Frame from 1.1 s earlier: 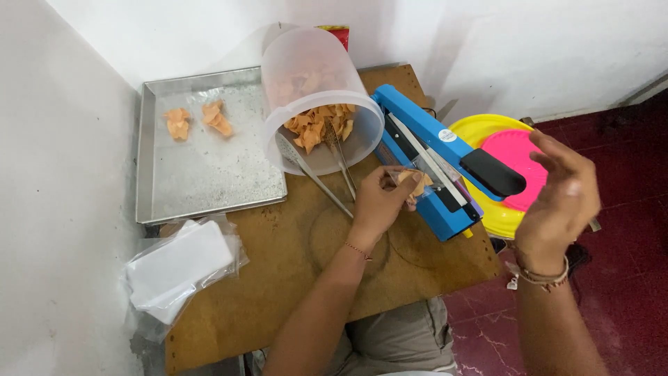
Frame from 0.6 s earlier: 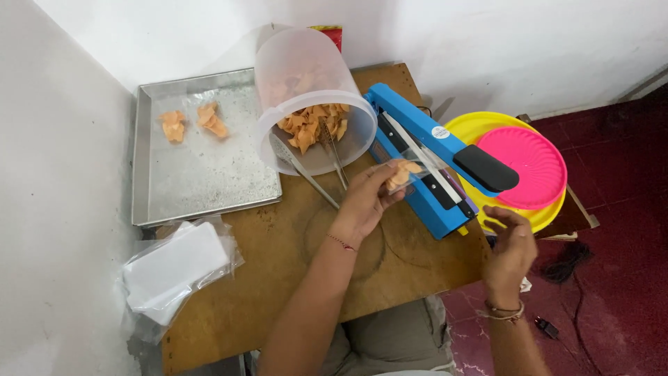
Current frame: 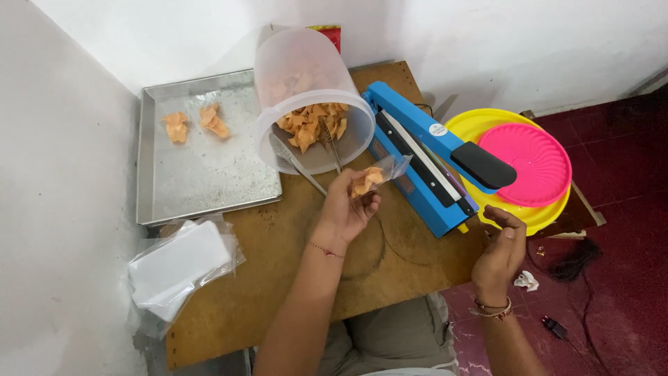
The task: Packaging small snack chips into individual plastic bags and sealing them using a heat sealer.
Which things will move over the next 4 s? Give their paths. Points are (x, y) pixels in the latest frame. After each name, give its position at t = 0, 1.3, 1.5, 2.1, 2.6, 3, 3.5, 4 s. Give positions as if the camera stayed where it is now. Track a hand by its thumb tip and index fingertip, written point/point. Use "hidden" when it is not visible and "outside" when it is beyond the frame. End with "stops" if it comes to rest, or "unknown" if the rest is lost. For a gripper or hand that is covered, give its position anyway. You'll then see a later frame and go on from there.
small clear plastic bag of orange chips: (374, 178) (357, 253) (355, 254) (348, 256) (335, 247) (290, 214) (302, 234) (295, 237)
left hand: (365, 171)/(372, 181) (347, 252)/(381, 261) (346, 253)/(373, 263) (338, 254)/(370, 256) (320, 247)/(343, 245) (288, 237)/(270, 230) (297, 256)/(273, 229) (289, 255)/(266, 223)
right hand: (514, 231)/(497, 212) (389, 227)/(391, 224) (410, 231)/(399, 211) (378, 237)/(378, 227) (379, 244)/(375, 254) (373, 261)/(367, 256) (326, 213)/(317, 200) (306, 228)/(301, 205)

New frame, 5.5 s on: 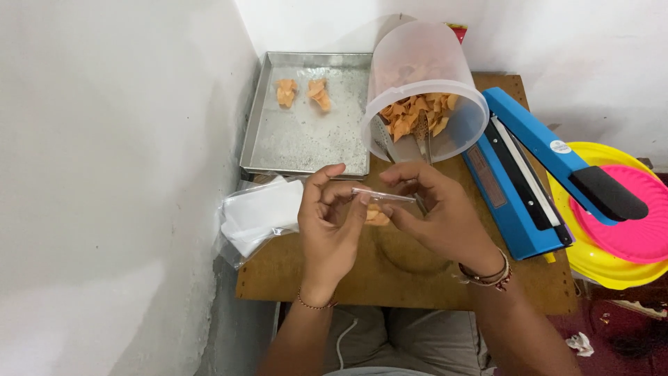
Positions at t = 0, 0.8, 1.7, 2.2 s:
small clear plastic bag of orange chips: (377, 209) (341, 184) (295, 69) (295, 69)
left hand: (365, 197)/(340, 168) (323, 171)/(315, 145) (268, 44)/(267, 32) (321, 139)/(334, 143)
right hand: (385, 209)/(382, 182) (377, 206)/(384, 162) (389, 271)/(383, 258) (396, 259)/(388, 261)

